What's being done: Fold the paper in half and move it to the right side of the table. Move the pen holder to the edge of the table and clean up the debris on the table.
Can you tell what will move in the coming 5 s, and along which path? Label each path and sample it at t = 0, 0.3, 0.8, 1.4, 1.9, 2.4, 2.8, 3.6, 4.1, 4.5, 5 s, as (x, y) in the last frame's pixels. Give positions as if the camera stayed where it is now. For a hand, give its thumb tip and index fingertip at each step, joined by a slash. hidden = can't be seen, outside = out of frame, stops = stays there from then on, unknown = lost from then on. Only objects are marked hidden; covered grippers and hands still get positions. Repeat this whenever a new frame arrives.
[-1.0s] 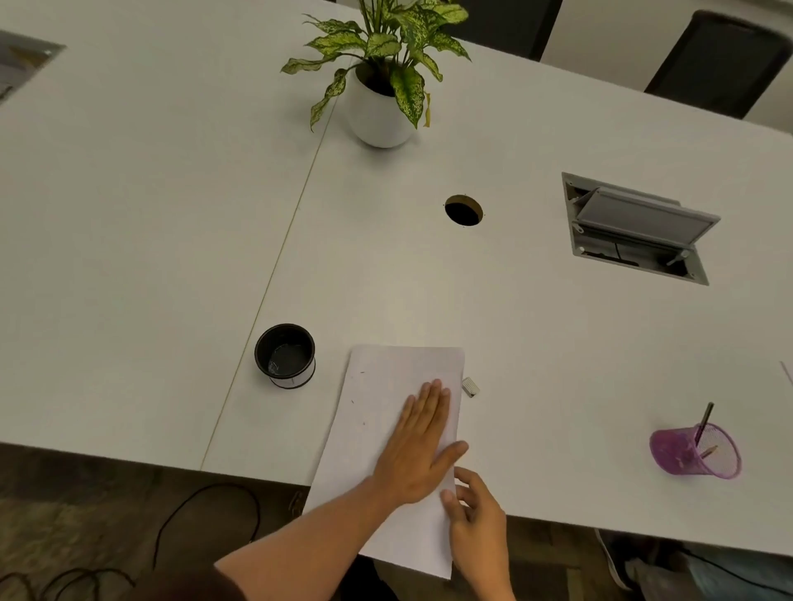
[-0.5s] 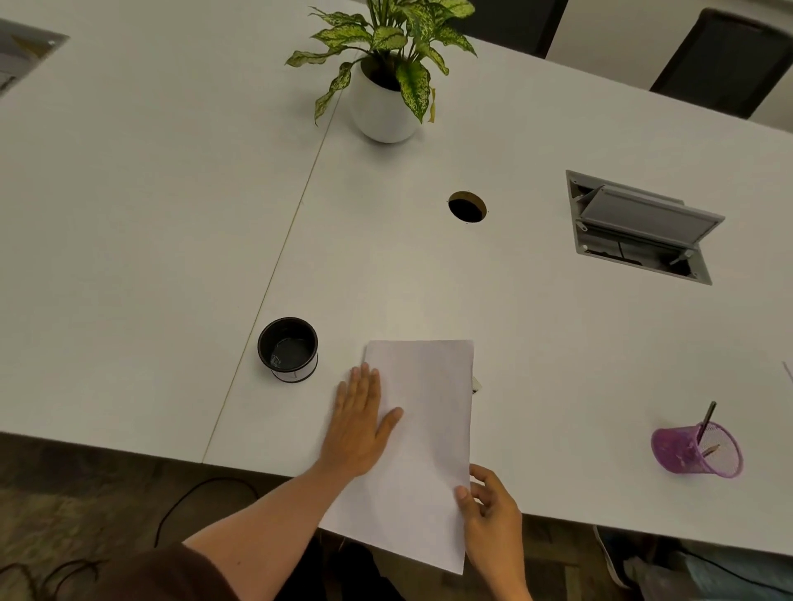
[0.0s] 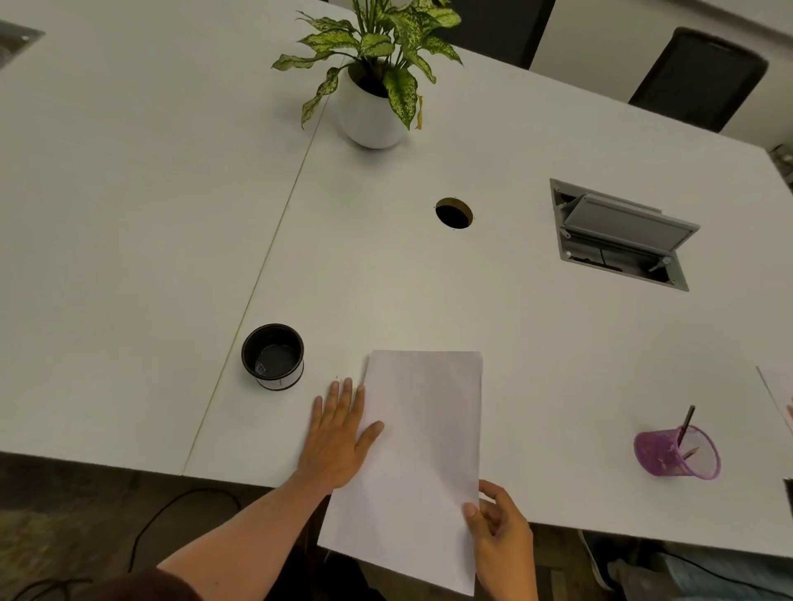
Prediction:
white paper sheet: (415, 456) (440, 419) (427, 335) (420, 321) stops
black and white pen holder: (274, 357) (274, 357) (274, 357) (268, 382) (280, 507) (281, 570) (296, 526) (302, 507) (300, 510) (301, 509) (291, 514)
left hand: (376, 425)/(356, 382) (341, 418)/(322, 383) (288, 398)/(254, 360) (268, 413)/(264, 402) (267, 562)/(268, 545) outside (280, 562)/(282, 555) (285, 533)/(286, 526) (288, 531)/(291, 524) (288, 533)/(291, 524) (287, 532)/(296, 519)
right hand: (465, 506)/(468, 488) (490, 464)/(495, 450) (472, 369)/(475, 356) (453, 355)/(470, 334) (328, 403)/(335, 359) (310, 458)/(312, 403) (335, 451)/(342, 402) (335, 444)/(349, 396) (303, 538)/(305, 469) (299, 483)/(316, 428) (294, 565)/(291, 496)

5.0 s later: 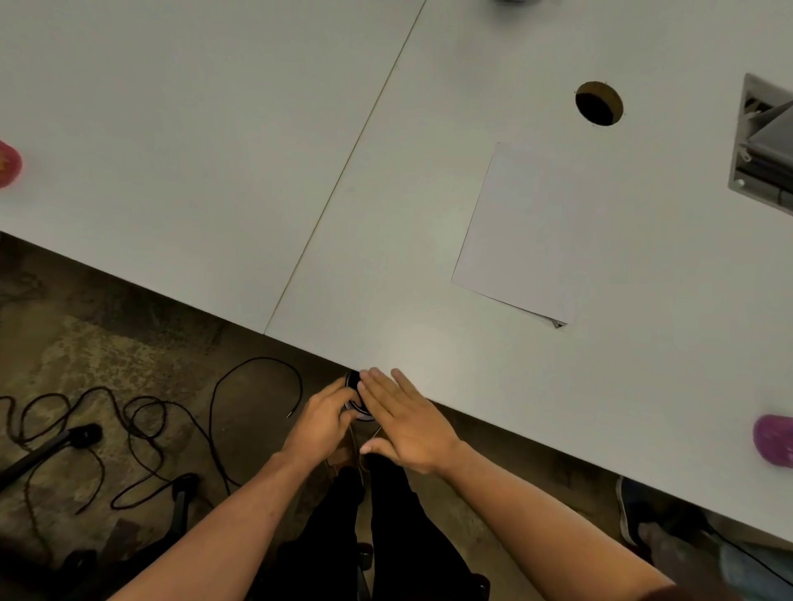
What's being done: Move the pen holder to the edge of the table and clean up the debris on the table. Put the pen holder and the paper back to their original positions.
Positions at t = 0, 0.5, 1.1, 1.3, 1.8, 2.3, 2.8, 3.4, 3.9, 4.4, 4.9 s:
white paper sheet: (520, 234) (520, 234) (520, 234) (520, 234) (520, 234) (520, 234) (520, 234) (526, 234) (521, 247) (472, 308) (470, 312)
black and white pen holder: (359, 397) (369, 398) (364, 397) (360, 398) (373, 398) (366, 401) (356, 439) (380, 418) (396, 322) (375, 228) (374, 229)
left hand: (355, 411)/(364, 402) (353, 413)/(361, 409) (351, 411)/(363, 401) (350, 412)/(360, 409) (350, 415)/(357, 413) (354, 418)/(362, 418) (331, 475)/(343, 468) (348, 458)/(352, 448) (357, 364)/(378, 350) (352, 261)/(364, 248) (354, 259)/(360, 248)
right hand: (361, 442)/(365, 380) (381, 383)/(417, 341) (358, 393)/(375, 343) (355, 434)/(365, 376) (419, 406)/(458, 370) (360, 446)/(378, 389) (484, 357)/(508, 332) (559, 300)/(569, 312) (562, 311)/(564, 317) (509, 384)/(512, 389) (495, 392)/(516, 390)

